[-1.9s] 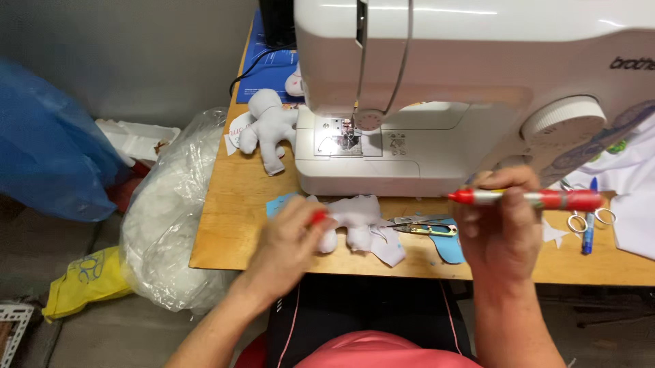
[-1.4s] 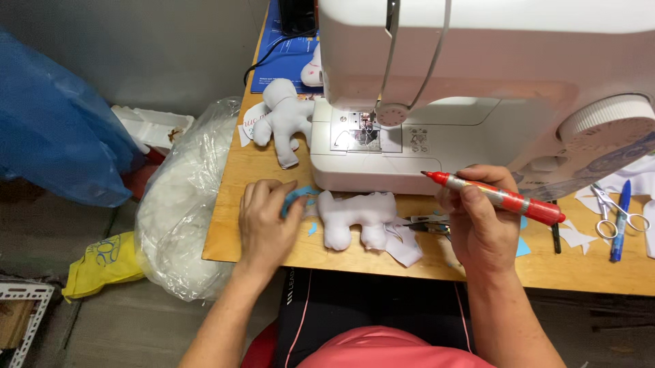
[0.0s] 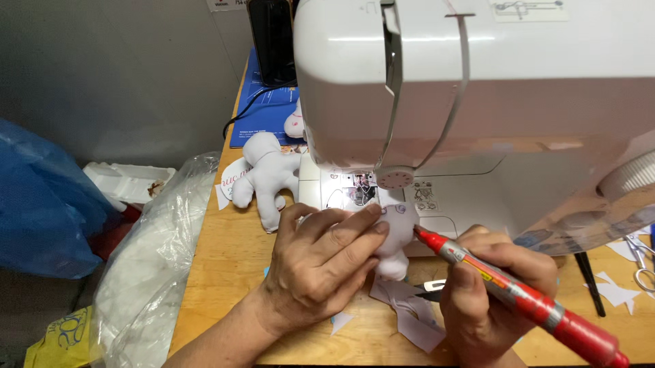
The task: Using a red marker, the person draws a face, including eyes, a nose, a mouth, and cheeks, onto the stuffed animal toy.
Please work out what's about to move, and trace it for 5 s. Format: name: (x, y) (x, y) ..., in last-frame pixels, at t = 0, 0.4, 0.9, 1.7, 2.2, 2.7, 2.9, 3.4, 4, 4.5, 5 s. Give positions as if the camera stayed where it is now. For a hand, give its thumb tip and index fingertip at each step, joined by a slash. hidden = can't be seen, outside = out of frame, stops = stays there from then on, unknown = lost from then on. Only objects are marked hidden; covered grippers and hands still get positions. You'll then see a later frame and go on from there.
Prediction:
red marker: (517, 294) (486, 288) (485, 288) (488, 288) (498, 288) (494, 283) (496, 283) (498, 288) (501, 287) (466, 292) (462, 289)
left hand: (375, 258)/(385, 232) (367, 259)/(387, 239) (363, 259)/(385, 244) (366, 257)/(385, 244) (366, 257)/(385, 245) (366, 256)/(385, 244) (365, 254)/(384, 244) (367, 256)/(384, 245) (368, 257)/(385, 246) (364, 258)/(380, 249) (367, 258)/(379, 249)
right hand: (465, 271)/(488, 263) (441, 275)/(474, 265) (439, 269)/(469, 263) (438, 267)/(460, 258) (449, 264)/(470, 256) (444, 260)/(470, 253) (446, 259)/(470, 253) (448, 265)/(469, 260) (450, 263)/(472, 259) (425, 276)/(446, 263) (421, 274)/(442, 261)

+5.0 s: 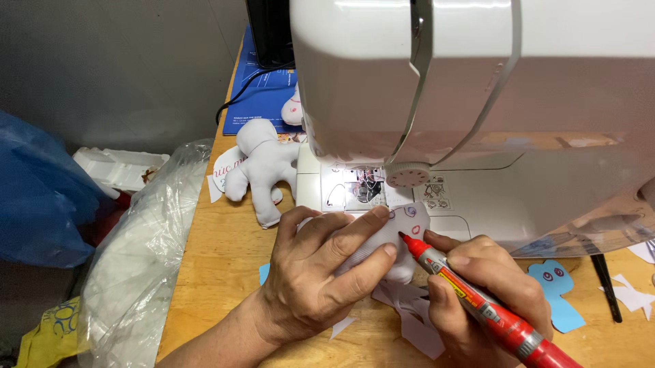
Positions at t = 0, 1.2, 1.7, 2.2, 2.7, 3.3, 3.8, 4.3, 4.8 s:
red marker: (485, 307) (498, 309) (505, 309) (516, 304) (514, 305) (519, 306) (527, 303) (523, 306) (530, 310)
right hand: (437, 287)/(461, 272) (448, 284)/(476, 275) (455, 286)/(478, 277) (464, 275)/(492, 268) (457, 278)/(488, 270) (464, 280)/(493, 271) (471, 274)/(495, 268) (469, 280)/(495, 273) (477, 286)/(500, 280)

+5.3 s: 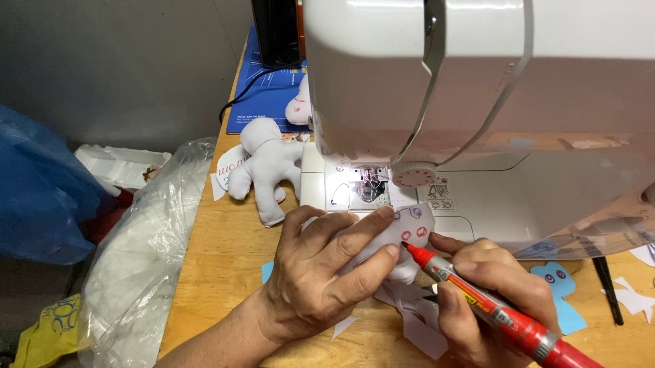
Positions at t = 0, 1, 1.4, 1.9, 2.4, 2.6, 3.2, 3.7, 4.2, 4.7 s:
red marker: (497, 312) (505, 313) (505, 307) (543, 315) (522, 314) (520, 313) stops
left hand: (377, 267)/(393, 258) (381, 266)/(392, 257) (377, 267)/(391, 258) (384, 261)/(378, 243) stops
right hand: (452, 293)/(469, 277) (455, 292)/(477, 281) (453, 286)/(482, 274) (490, 294)/(508, 284) (465, 287)/(489, 275) (462, 287)/(487, 277) (458, 278)/(471, 274) (459, 281)/(485, 271) (457, 282)/(482, 272) (457, 284)/(485, 276)

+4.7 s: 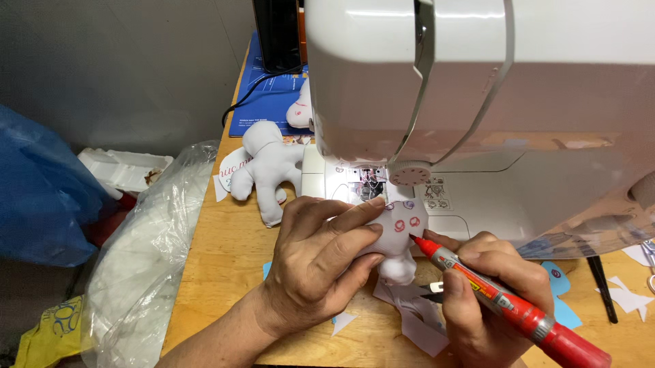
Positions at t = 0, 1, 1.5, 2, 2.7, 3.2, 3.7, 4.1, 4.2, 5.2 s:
red marker: (508, 303) (513, 308) (502, 308) (514, 306) (515, 303) (523, 305) (545, 297) (524, 295) stops
left hand: (380, 255)/(374, 240) (380, 256)/(374, 239) (380, 254)/(372, 239) (379, 255)/(373, 239) (380, 254)/(374, 239) (380, 254)/(374, 239) (379, 258)/(362, 224) stops
right hand: (451, 278)/(478, 271) (460, 284)/(481, 276) (450, 285)/(471, 272) (462, 282)/(483, 274) (463, 281)/(486, 274) (469, 283)/(491, 276) (492, 276)/(503, 273) (470, 269)/(486, 266) (468, 267)/(485, 265) (476, 269)/(492, 266)

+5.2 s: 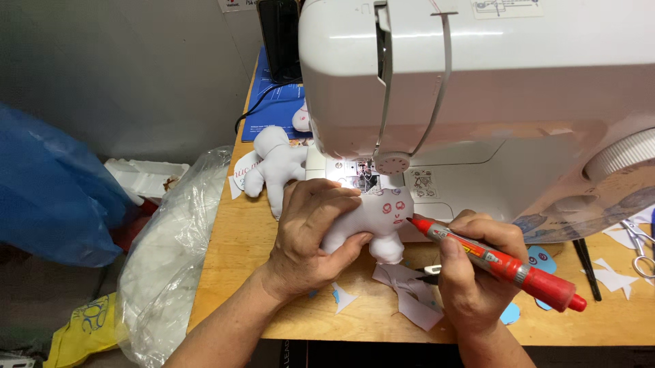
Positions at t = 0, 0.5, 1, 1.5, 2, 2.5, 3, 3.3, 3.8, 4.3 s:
red marker: (494, 262) (489, 256) (493, 257) (485, 276) (475, 279) (469, 278) (489, 281) (490, 273) (497, 268) (503, 265)
right hand: (452, 243)/(466, 240) (444, 240)/(461, 238) (448, 237)/(465, 236) (438, 253)/(455, 250) (429, 258)/(443, 249) (422, 257)/(439, 250) (442, 259)/(457, 251) (444, 249)/(460, 248) (455, 244)/(470, 243) (458, 244)/(474, 241)

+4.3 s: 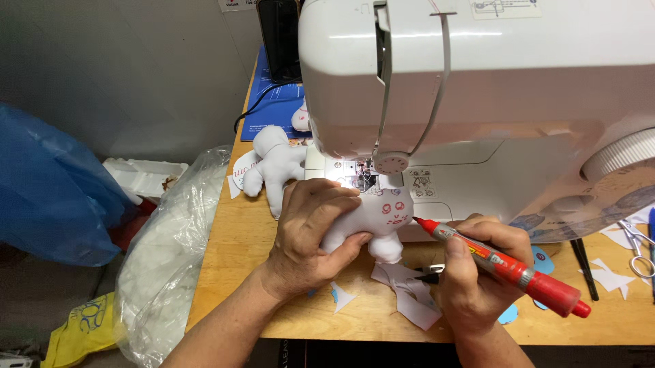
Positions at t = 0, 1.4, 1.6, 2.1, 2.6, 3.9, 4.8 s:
red marker: (500, 265) (512, 250) (536, 254) (616, 319) (618, 335) (546, 293) (512, 328)
small red marker cap: hidden hidden hidden hidden hidden (314, 288) (415, 321)
white stuffed animal toy: (362, 218) (359, 218) (358, 223) (366, 265) (404, 317) (405, 298) (405, 298)
left hand: (369, 236)/(353, 206) (364, 235)/(355, 202) (361, 235)/(354, 201) (368, 272)/(362, 231) (402, 319)/(396, 283) (319, 300)/(313, 286) (424, 338)/(420, 316)
right hand: (457, 244)/(472, 241) (474, 236)/(489, 228) (495, 239)/(507, 231) (565, 318)/(603, 294) (622, 355)/(603, 318) (547, 311)/(553, 290) (505, 343)/(512, 326)

